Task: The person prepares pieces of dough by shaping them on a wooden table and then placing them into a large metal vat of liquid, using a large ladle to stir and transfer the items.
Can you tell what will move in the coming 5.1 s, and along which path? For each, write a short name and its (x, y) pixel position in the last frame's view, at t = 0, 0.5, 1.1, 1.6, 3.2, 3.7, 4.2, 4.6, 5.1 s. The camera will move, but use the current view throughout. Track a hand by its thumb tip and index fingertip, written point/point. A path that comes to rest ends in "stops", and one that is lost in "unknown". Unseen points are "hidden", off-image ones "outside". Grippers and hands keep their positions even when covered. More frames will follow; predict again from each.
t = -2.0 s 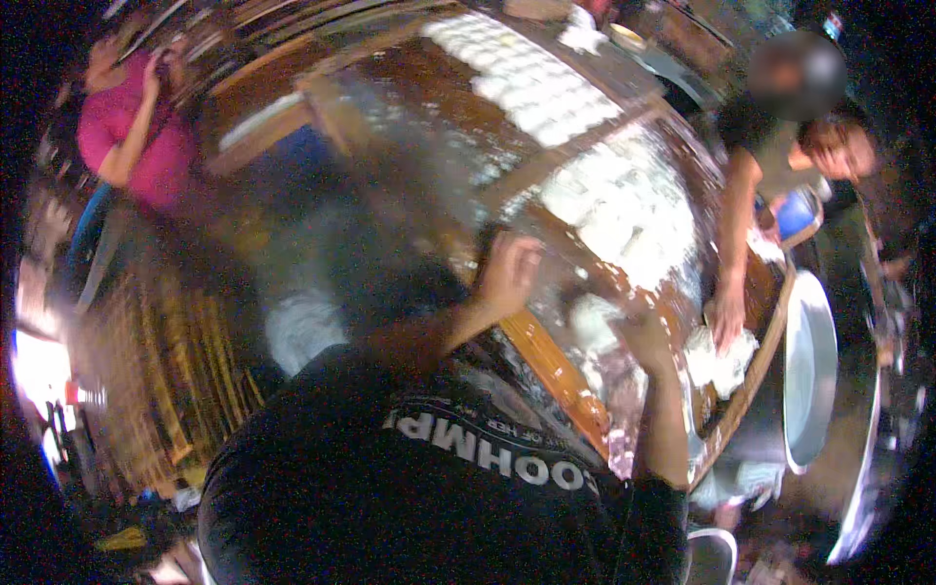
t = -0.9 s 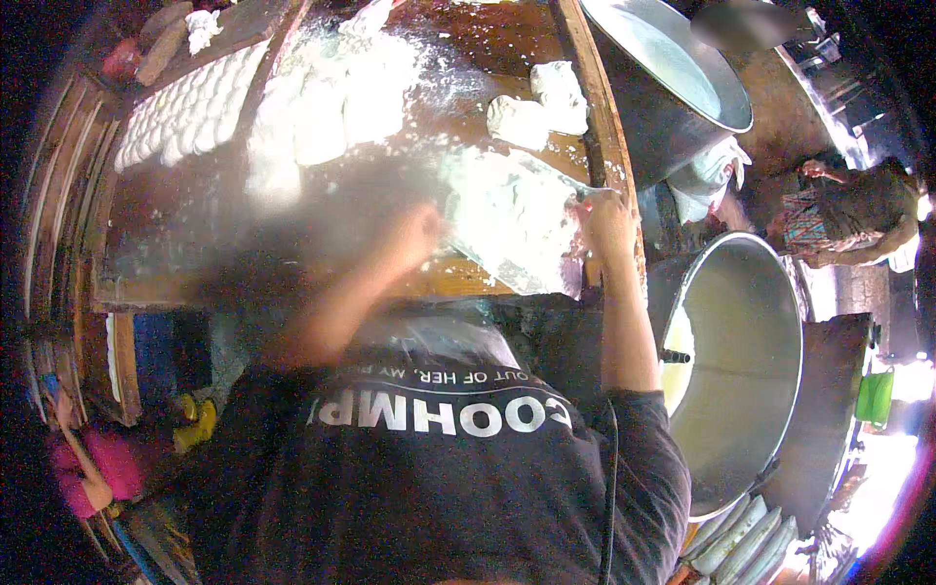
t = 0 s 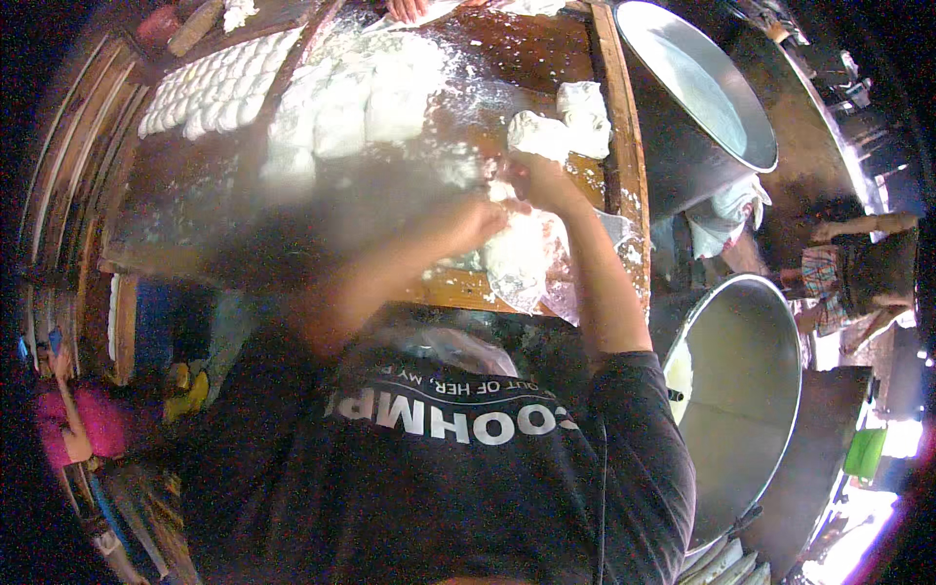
thin wrapping cloth with white curd: (529, 252) (547, 234) (547, 219) (556, 231) (548, 252) (546, 210) (508, 223) (376, 146) (387, 154)
left hand: (503, 230)/(492, 222) (506, 240)/(505, 228) (393, 190)/(371, 154) (321, 183)/(311, 126) (550, 225)/(550, 219) (542, 182)/(549, 160) (441, 192)/(432, 160) (348, 183)/(346, 171) (328, 233)/(325, 218)
right hand: (510, 178)/(506, 171) (541, 288)/(537, 279) (481, 229)/(469, 219) (330, 140)/(341, 128) (579, 213)/(581, 203) (574, 242)/(574, 229) (518, 217)/(496, 202) (402, 138)/(400, 126) (441, 147)/(435, 141)

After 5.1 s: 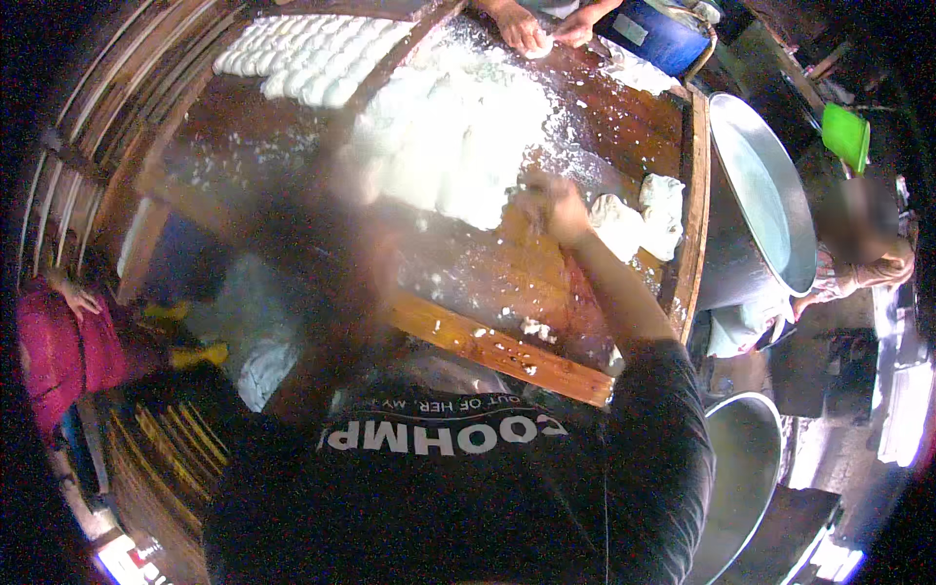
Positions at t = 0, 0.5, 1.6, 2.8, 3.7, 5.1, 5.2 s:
bunch of white cloths: hidden hidden hidden outside (275, 157) outside hidden
left hand: (392, 255)/(394, 240) (389, 252)/(394, 246) (227, 439)/(224, 434) (155, 213)/(155, 212) (215, 135)/(239, 109) (596, 502)/(606, 495) (611, 492)/(621, 485)
right hand: (525, 203)/(520, 194) (543, 326)/(527, 311) (224, 199)/(214, 193) outside (179, 189)/(225, 167) outside outside

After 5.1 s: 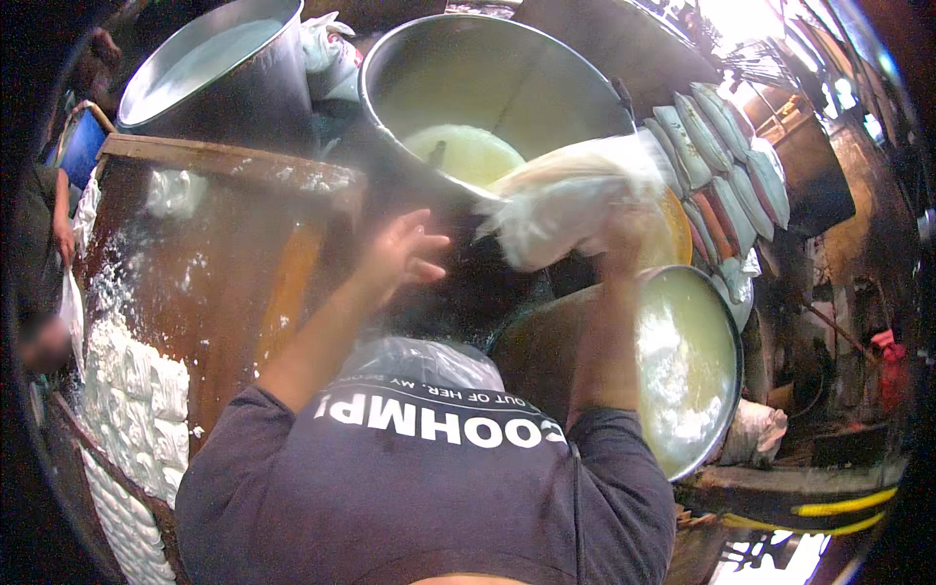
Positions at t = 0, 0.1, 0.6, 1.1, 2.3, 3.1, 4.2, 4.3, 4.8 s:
bunch of white cloths: (570, 197) (762, 175) (596, 166) (489, 118) (717, 226) (608, 199) (439, 183) stops
single thin white cloth: hidden hidden hidden hidden hidden (542, 200) (545, 222) (545, 222) (573, 212)
left hand: (418, 230)/(421, 215) (407, 214)/(410, 201) (393, 183)/(397, 176) (400, 167)/(462, 169) (486, 180)/(483, 169) (393, 130)/(400, 118) (369, 95)/(362, 73) (379, 102)/(374, 81) (555, 172)/(566, 148)
right hand: (623, 193)/(625, 185) (737, 213)/(755, 217) (610, 155)/(619, 164) (565, 137)/(530, 133) (649, 217)/(659, 216) (650, 171)/(627, 169) (573, 201)/(579, 202) (579, 212)/(588, 217) (564, 185)/(560, 188)

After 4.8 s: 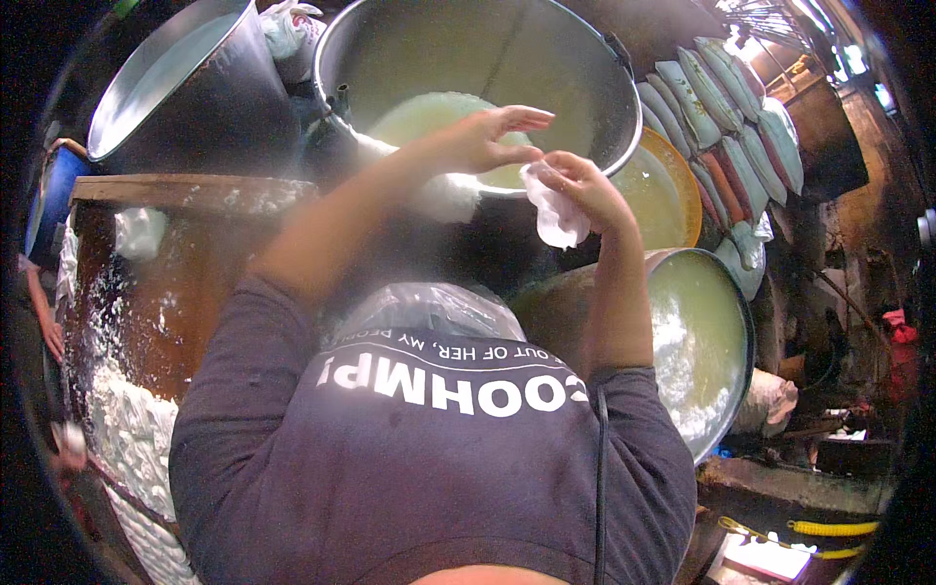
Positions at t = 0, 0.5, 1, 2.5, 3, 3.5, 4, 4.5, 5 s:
single thin white cloth: (557, 205) (450, 169) (434, 175) hidden hidden hidden hidden hidden hidden
wide metal scoop with black handle: (617, 54) (617, 54) (617, 54) (582, 17) (461, 183) (451, 198) (438, 200) stops
left hand: (531, 160)/(545, 127) (414, 131)/(395, 116) (428, 240)/(428, 216) (356, 148)/(329, 110) (352, 155)/(322, 120) (353, 152)/(318, 116) (348, 154)/(316, 114) stops
right hand: (545, 171)/(542, 174) (509, 125)/(515, 116) (489, 163)/(477, 155) (517, 72)/(537, 61) (489, 230)/(489, 225) (475, 246)/(479, 238) (465, 254)/(472, 245) (461, 252)/(468, 240) (462, 250)/(469, 235)

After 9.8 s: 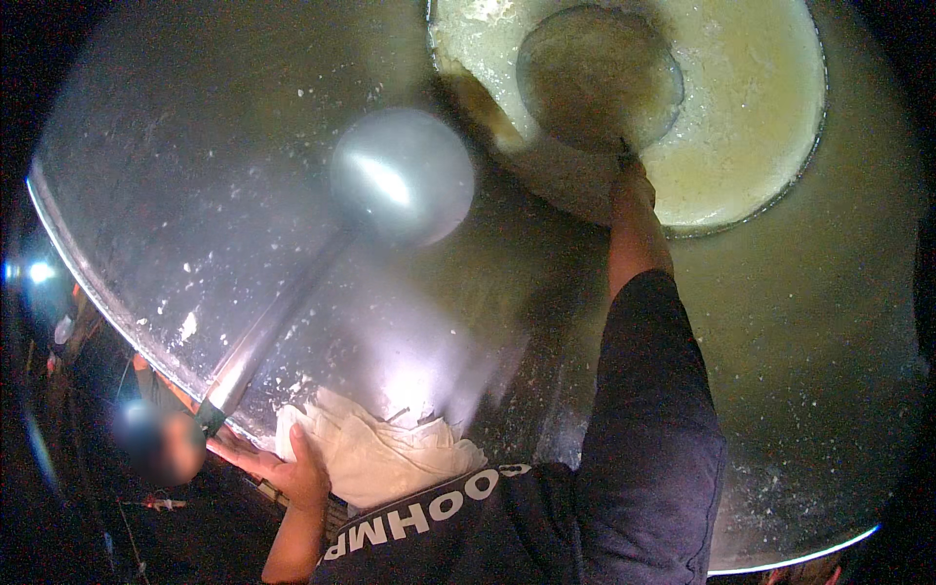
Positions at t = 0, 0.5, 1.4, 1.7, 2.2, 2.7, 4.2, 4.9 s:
wide metal scoop with black handle: (600, 79) (585, 86) hidden hidden hidden (638, 131) (704, 127) (671, 30)
left hand: (289, 431)/(209, 447) (293, 425)/(212, 440) (298, 388)/(201, 412) (293, 376)/(199, 404) (286, 372)/(198, 404) (289, 397)/(207, 418) (288, 415)/(208, 439) (286, 416)/(207, 438)
right hand: (615, 169)/(629, 158) (583, 177)/(596, 148) (747, 541)/(757, 517) unknown

